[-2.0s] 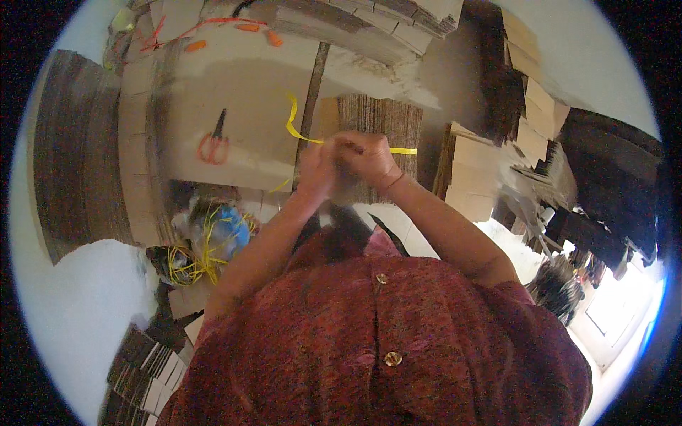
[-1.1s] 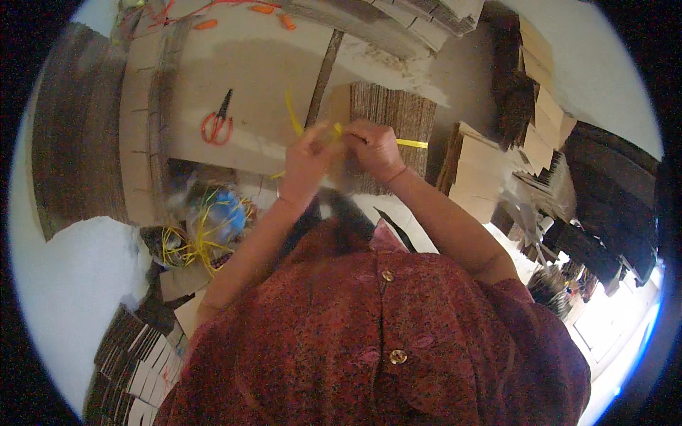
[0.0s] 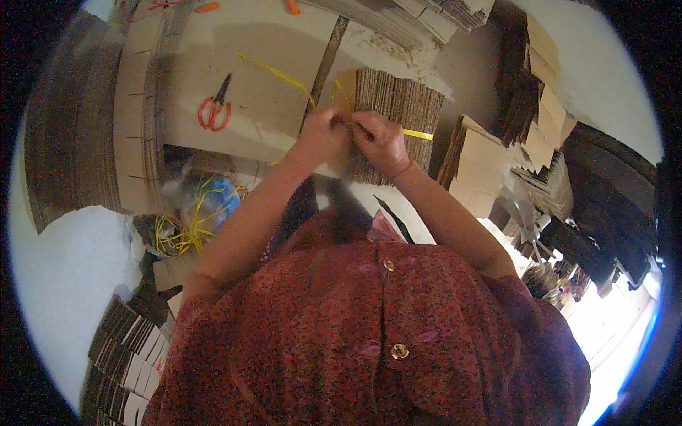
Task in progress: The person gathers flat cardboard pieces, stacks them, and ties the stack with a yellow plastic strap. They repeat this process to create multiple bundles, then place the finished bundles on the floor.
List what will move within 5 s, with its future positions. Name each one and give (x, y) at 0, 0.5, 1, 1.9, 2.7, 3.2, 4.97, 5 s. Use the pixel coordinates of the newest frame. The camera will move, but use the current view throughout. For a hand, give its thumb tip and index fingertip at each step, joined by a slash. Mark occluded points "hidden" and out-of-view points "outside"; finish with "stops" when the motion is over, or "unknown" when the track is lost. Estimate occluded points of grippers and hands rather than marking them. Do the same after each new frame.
stack of flat brown cardboard pieces: (394, 124) (394, 124) (394, 124) (385, 133) (382, 121) (384, 116) (387, 110) (381, 108)
yellow plastic strap: (413, 134) (412, 133) (414, 133) (386, 134) (381, 119) (383, 111) (394, 100) (396, 99)
left hand: (344, 122)/(344, 120) (339, 122)/(335, 122) (337, 120)/(341, 117) (336, 81)/(340, 90) (332, 130)/(316, 99) (346, 110)/(332, 92) (397, 142)/(368, 94) (406, 153)/(375, 96)
right hand: (357, 129)/(353, 116) (356, 134)/(353, 125) (360, 132)/(363, 128) (452, 104)/(437, 109) (424, 140)/(436, 129) (420, 124)/(425, 115) (433, 128)/(415, 126) (431, 129)/(409, 126)

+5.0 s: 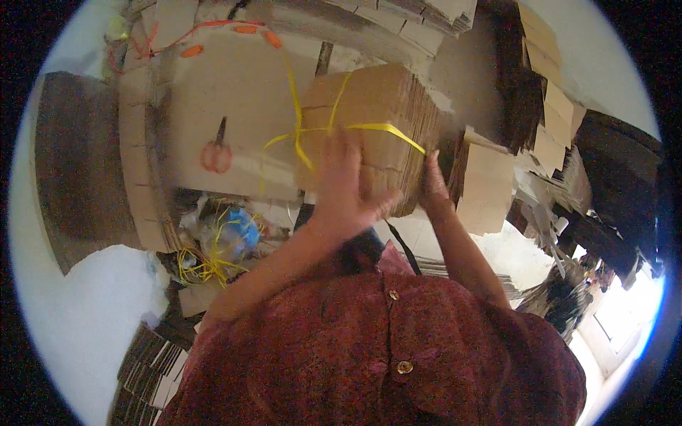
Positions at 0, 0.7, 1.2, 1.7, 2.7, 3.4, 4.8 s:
stack of flat brown cardboard pieces: (371, 138) (378, 160) (379, 162) (379, 157) (351, 150) (354, 149) (386, 152)
yellow plastic strap: (386, 127) (394, 170) (364, 168) (367, 164) hidden hidden hidden
yellow plastic strap: (340, 96) (382, 145) (384, 155) (388, 154) (363, 161) (379, 151) (372, 129)
left hand: (393, 192)/(354, 136) (382, 226)/(377, 189) (311, 225)/(302, 215) (323, 159)/(318, 157) (316, 181)/(296, 170) (357, 160)/(350, 158) (338, 158)/(319, 137)
right hand: (429, 150)/(407, 149) (433, 162)/(432, 154) (404, 168)/(397, 162) (412, 149)/(428, 141) (415, 119)/(406, 119) (394, 166)/(407, 152) (397, 159)/(400, 156)

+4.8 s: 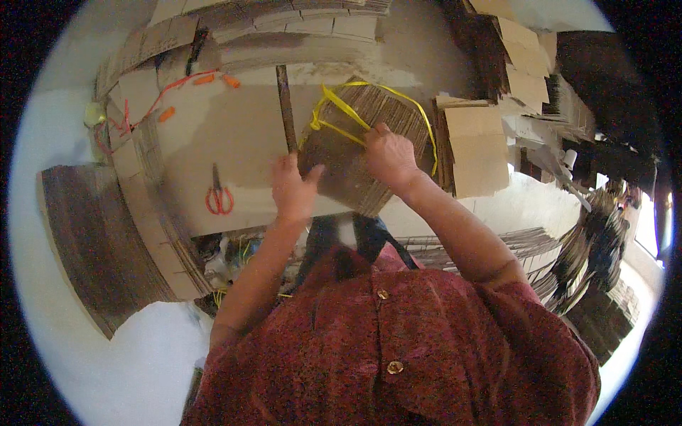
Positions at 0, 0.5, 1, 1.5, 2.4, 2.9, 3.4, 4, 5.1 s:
stack of flat brown cardboard pieces: (362, 147) (366, 150) (366, 151) (372, 151) (378, 153) (374, 154) (373, 154) (374, 153) (378, 148)
yellow plastic strap: (341, 131) (337, 145) (342, 150) (357, 149) (378, 149) (401, 151) (412, 153) (403, 153) (358, 151)
left hand: (319, 168)/(297, 154) (335, 183)/(309, 169) (346, 188)/(319, 175) (342, 188)/(321, 176) (332, 155)/(319, 142) (324, 157)/(313, 148) (317, 156)/(310, 149) (322, 156)/(312, 148) (288, 153)/(291, 153)
right hand: (373, 151)/(376, 146) (371, 155)/(380, 149) (395, 153)/(394, 150) (388, 134)/(391, 129) (428, 164)/(431, 152) (411, 175)/(422, 158) (406, 176)/(416, 158) (410, 173)/(419, 158) (392, 153)/(390, 143)

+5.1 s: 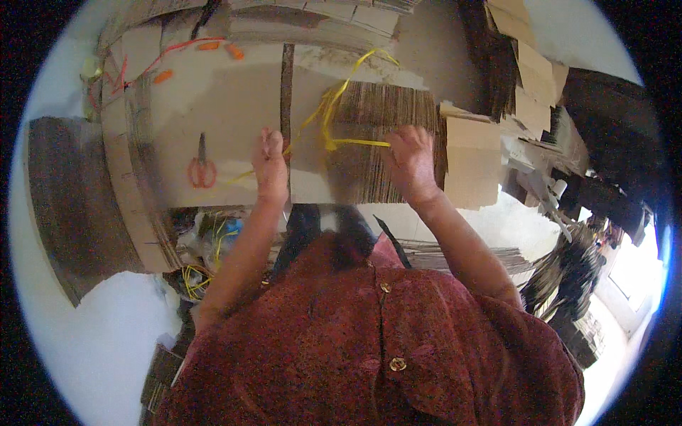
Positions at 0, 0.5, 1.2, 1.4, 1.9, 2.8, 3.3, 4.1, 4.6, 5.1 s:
yellow plastic strap: (362, 142) (358, 143) (403, 148) (407, 148) (406, 149) (388, 156) stops
orange-handled scissors: (201, 165) (201, 165) (201, 165) (201, 165) (201, 165) (201, 165) (201, 165) (201, 165) (203, 161) (241, 174)
left hand: (285, 133)/(287, 134) (325, 127)/(320, 125) (314, 126)/(315, 124) (321, 132)/(323, 128) (321, 117)/(328, 118) (251, 104)/(253, 101) (329, 110)/(332, 109) (267, 119)/(270, 117) (196, 162)/(191, 155) (249, 196)/(250, 193)
right hand: (391, 151)/(391, 141) (384, 145)/(383, 135) (343, 155)/(351, 149) (348, 148)/(351, 148) (349, 151)/(354, 149) (373, 97)/(378, 96) (353, 89)/(364, 89) (369, 66)/(371, 62) (355, 119)/(359, 92) (300, 199)/(295, 180)

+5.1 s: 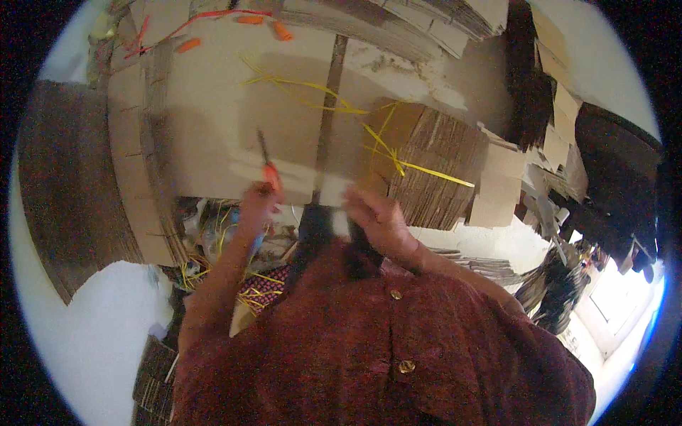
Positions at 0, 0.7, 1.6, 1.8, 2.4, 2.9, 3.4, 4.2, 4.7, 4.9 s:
stack of flat brown cardboard pieces: (426, 165) (426, 165) (426, 165) (426, 165) (426, 165) (426, 165) (426, 165) (413, 166) (390, 177) (406, 199)
yellow plastic strap: (388, 117) (388, 117) (389, 104) (390, 105) (393, 105) (392, 113) (392, 113) (428, 119) (454, 125) (481, 158)
yellow plastic strap: (433, 173) (433, 173) (433, 173) (433, 173) (433, 173) (433, 173) (433, 173) (406, 170) (389, 191) (401, 215)
orange-handled scissors: (270, 170) (404, 214) (411, 192) (389, 174) (362, 120) (346, 124) (302, 126) (292, 123) (285, 131) (285, 131)
yellow strap offcuts: hidden hidden hidden hidden hidden (233, 84) (194, 50) stops
left hand: (276, 194)/(276, 191) (361, 159)/(360, 151) (363, 121)/(366, 116) (347, 113)/(343, 116) (342, 110)/(340, 114) (227, 74)/(229, 62) (310, 127)/(311, 141) (331, 117)/(316, 119) (358, 149)/(356, 148) (405, 175)/(394, 173)
right hand: (350, 211)/(346, 191) (421, 215)/(395, 218) (411, 167)/(383, 183) (389, 148)/(365, 165) (360, 101)/(349, 116) (333, 136)/(331, 132) (306, 139)/(311, 128) (485, 182)/(474, 170) (476, 215)/(469, 194) (476, 243)/(472, 222)

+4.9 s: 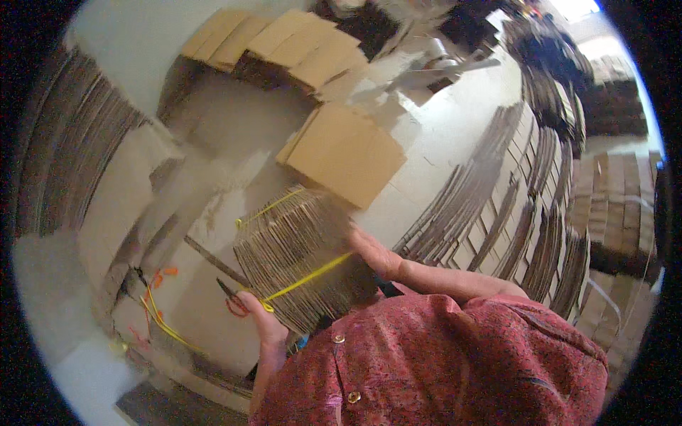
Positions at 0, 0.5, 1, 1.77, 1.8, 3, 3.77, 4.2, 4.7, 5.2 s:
stack of flat brown cardboard pieces: (305, 261) (398, 242) (489, 198) (527, 148) (535, 142) (476, 62) (458, 55) (457, 47) stops
yellow plastic strap: (266, 208) (406, 177) (498, 146) (532, 112) (536, 109) (467, 40) hidden hidden hidden hidden
yellow plastic strap: (307, 278) (394, 260) (488, 211) (528, 154) (536, 146) (478, 61) (459, 53) (460, 42) stops
left hand: (240, 292)/(261, 276) (359, 227)/(360, 214) (482, 167)/(467, 157) (527, 112)/(510, 111) (527, 112)/(512, 110) (470, 39)/(459, 45) (448, 46)/(437, 43) (452, 27)/(439, 28) outside (550, 59)/(543, 76)
right hand: (351, 239)/(342, 222) (441, 252)/(425, 249) (516, 218)/(497, 215) (544, 176)/(524, 171) unknown

